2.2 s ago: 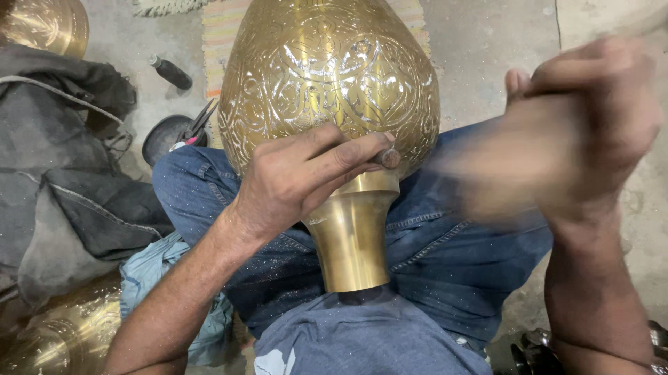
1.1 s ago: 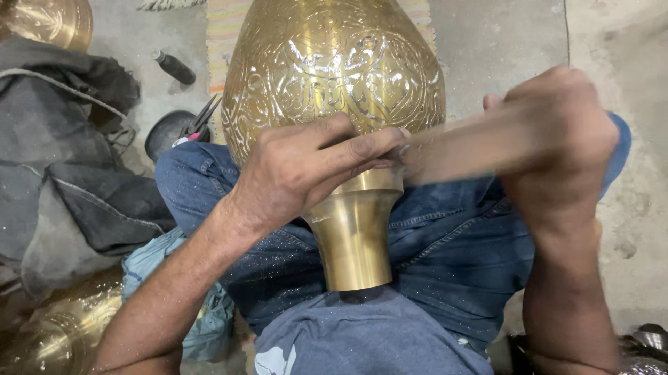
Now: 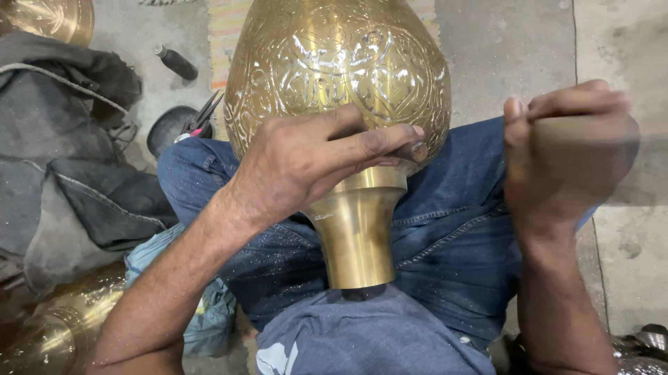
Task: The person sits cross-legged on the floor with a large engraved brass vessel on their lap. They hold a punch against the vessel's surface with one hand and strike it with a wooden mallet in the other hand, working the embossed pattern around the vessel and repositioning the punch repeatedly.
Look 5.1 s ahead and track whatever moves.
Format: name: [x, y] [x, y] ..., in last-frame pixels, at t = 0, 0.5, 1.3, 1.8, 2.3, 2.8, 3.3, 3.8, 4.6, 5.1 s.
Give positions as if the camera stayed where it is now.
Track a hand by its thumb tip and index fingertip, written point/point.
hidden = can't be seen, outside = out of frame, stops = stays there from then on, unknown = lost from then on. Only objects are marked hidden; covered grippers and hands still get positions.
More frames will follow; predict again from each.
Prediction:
steel engraving punch: [411, 153] [416, 154] [411, 151] [223, 35] [376, 116] [386, 129] [393, 131] stops
wooden stick mallet: [590, 151] [597, 140] [498, 146] [478, 95] [474, 68] [646, 94] [623, 42] [630, 70] [619, 45] [506, 95]
left hand: [382, 165]/[413, 131] [379, 163]/[419, 131] [388, 169]/[426, 135] [250, 74]/[229, 33] [375, 145]/[376, 107] [375, 153]/[384, 108] [376, 154]/[380, 119] [375, 151]/[383, 110] [372, 152]/[379, 114] [377, 152]/[391, 110]
right hand: [511, 105]/[546, 102] [504, 122]/[526, 112] [518, 112]/[541, 120] [506, 103]/[521, 91] [503, 61]/[514, 41] [539, 71]/[581, 39] [525, 81]/[543, 65] [511, 89]/[534, 77] [519, 80]/[566, 42] [504, 73]/[527, 62]

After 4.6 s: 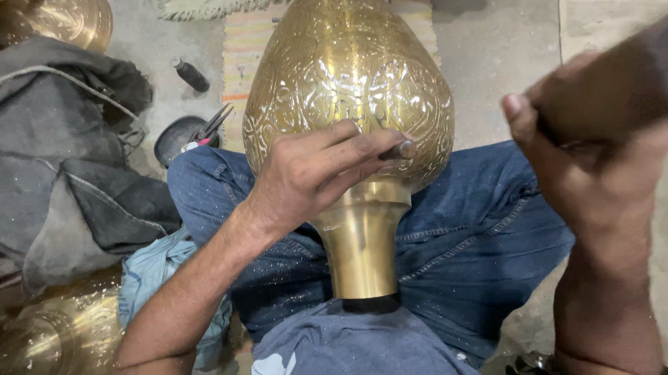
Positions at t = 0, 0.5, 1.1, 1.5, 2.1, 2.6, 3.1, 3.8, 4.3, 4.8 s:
steel engraving punch: [403, 150] [401, 150] [410, 155] [410, 159] [238, 122] [264, 135] [224, 91] [208, 127] [198, 107] [226, 98]
wooden stick mallet: [603, 89] [505, 125] [603, 125] [523, 152] [393, 118] [524, 47] [473, 119] [446, 47] [515, 87] [487, 117]
left hand: [379, 170]/[389, 135] [385, 170]/[400, 132] [388, 174]/[411, 137] [385, 171]/[411, 139] [258, 125]/[234, 90] [279, 138]/[263, 106] [235, 88]/[219, 67] [206, 126]/[197, 111] [205, 106]/[189, 84] [227, 97]/[221, 77]
right hand: [517, 113]/[558, 83] [503, 105]/[524, 98] [513, 125]/[533, 119] [506, 128]/[525, 110] [368, 180]/[432, 99] [455, 95]/[492, 67] [460, 102]/[444, 115] [426, 85]/[446, 73] [483, 85]/[468, 80] [469, 99]/[457, 109]

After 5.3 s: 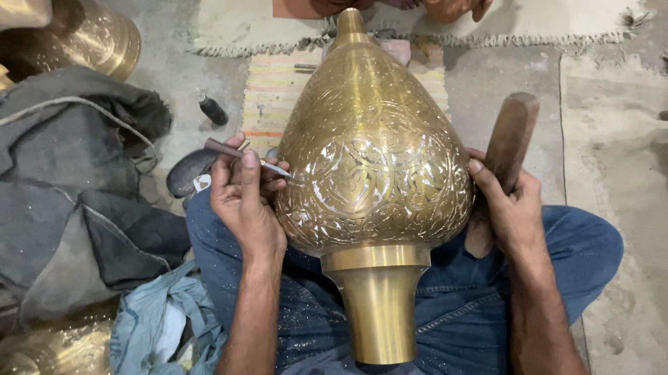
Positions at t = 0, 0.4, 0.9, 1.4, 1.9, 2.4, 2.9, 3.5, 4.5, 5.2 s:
steel engraving punch: [247, 158] [374, 172] [386, 158] [399, 161] [404, 158] [406, 162] [401, 170] [408, 161] stops
wooden stick mallet: [502, 167] [512, 139] [466, 96] [526, 64] [507, 81] [555, 70] [487, 127] [554, 75] [494, 98] [505, 85]
left hand: [249, 154]/[241, 137] [383, 191]/[371, 158] [390, 188]/[384, 150] [395, 190]/[397, 152] [401, 193]/[398, 153] [401, 197]/[402, 158] [400, 191]/[400, 151] [398, 192]/[399, 153] stops
right hand: [474, 167]/[469, 156] [492, 172]/[516, 167] [494, 115]/[501, 67] [510, 96]/[532, 55] [514, 126]/[554, 109] [509, 130]/[532, 100] [515, 124]/[539, 113] [507, 128]/[527, 99] [509, 126]/[531, 106] [513, 125]/[540, 85]

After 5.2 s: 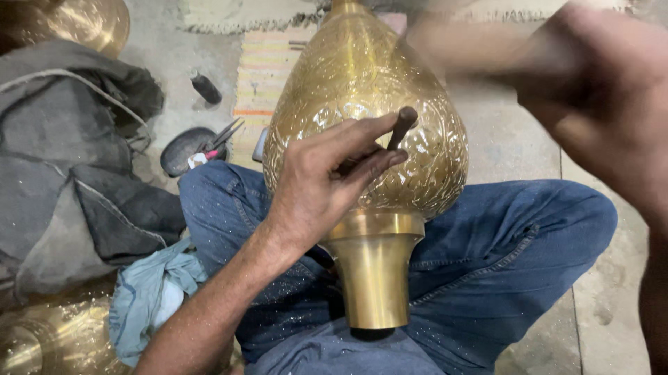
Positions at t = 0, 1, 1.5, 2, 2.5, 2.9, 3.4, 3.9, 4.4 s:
steel engraving punch: [401, 129] [401, 132] [398, 136] [393, 146] [389, 148] [388, 152] [357, 163] [358, 166] [355, 161]
wooden stick mallet: [501, 50] [548, 51] [502, 56] [457, 100] [459, 98] [463, 103] [455, 88] [395, 78] [375, 68]
left hand: [391, 161]/[392, 125] [392, 166]/[394, 124] [392, 169]/[395, 135] [389, 168]/[393, 135] [388, 169]/[386, 135] [387, 170]/[384, 139] [377, 172]/[359, 147] [370, 176]/[351, 151] [371, 176]/[353, 155]
right hand: [509, 92]/[536, 49] [497, 99]/[519, 64] [493, 112]/[509, 86] [493, 100]/[506, 70] [524, 99]/[527, 66] [502, 112]/[517, 64] [488, 80]/[490, 63] [446, 73]/[436, 17] [454, 71]/[459, 51]

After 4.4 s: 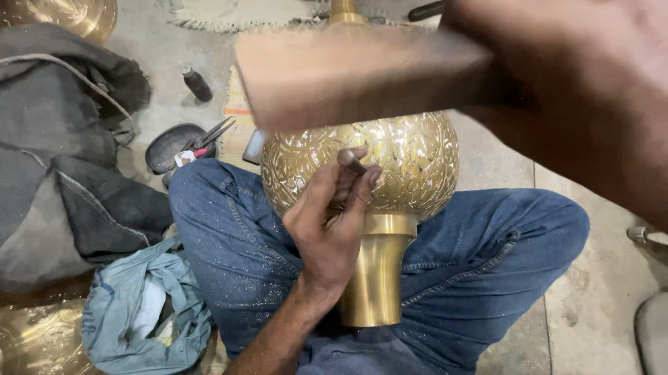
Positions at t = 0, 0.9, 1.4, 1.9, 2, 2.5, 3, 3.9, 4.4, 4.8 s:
steel engraving punch: [353, 164] [355, 168] [353, 169] [352, 170] [352, 172] [351, 174] [349, 178] hidden hidden hidden
wooden stick mallet: [381, 75] [376, 101] [382, 131] [379, 116] [378, 110] [365, 115] [331, 127] [348, 157] [373, 158] [362, 163]
left hand: [368, 179]/[352, 157] [371, 182]/[357, 162] [368, 179]/[354, 165] [369, 181]/[352, 163] [368, 184]/[352, 165] [366, 183]/[349, 161] [363, 183]/[350, 173] [362, 193]/[344, 188] [355, 194]/[337, 187] [352, 200]/[337, 190]
right hand: [454, 83]/[461, 65] [452, 83]/[456, 58] [453, 90]/[449, 68] [414, 82]/[404, 44] [427, 89]/[416, 63] [472, 86]/[469, 77] [450, 106]/[434, 75] [445, 101]/[443, 70] [432, 113]/[435, 88] [425, 121]/[434, 89]

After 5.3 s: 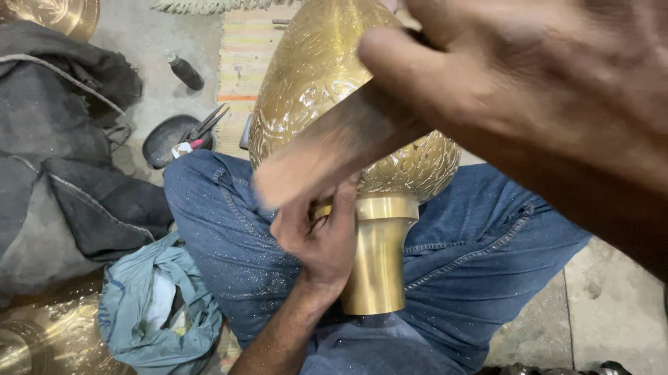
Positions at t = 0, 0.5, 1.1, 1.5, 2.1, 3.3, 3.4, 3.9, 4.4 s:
wooden stick mallet: [350, 143] [350, 153] [284, 172] [302, 179] [339, 175] [349, 160] [291, 202] [330, 191] [346, 178]
left hand: [347, 178]/[336, 175] [353, 182]/[334, 182] [352, 188]/[331, 184] [349, 189]/[335, 184] [353, 189]/[337, 182] [353, 191]/[334, 188] [352, 189]/[332, 187] [351, 194]/[337, 185] [344, 199]/[337, 185]
right hand: [417, 79]/[413, 30] [398, 108]/[409, 65] [417, 114]/[428, 70] [388, 141]/[384, 80] [415, 108]/[410, 68] [409, 109]/[397, 62] [411, 106]/[401, 62] [411, 127]/[409, 81] [415, 121]/[415, 77]

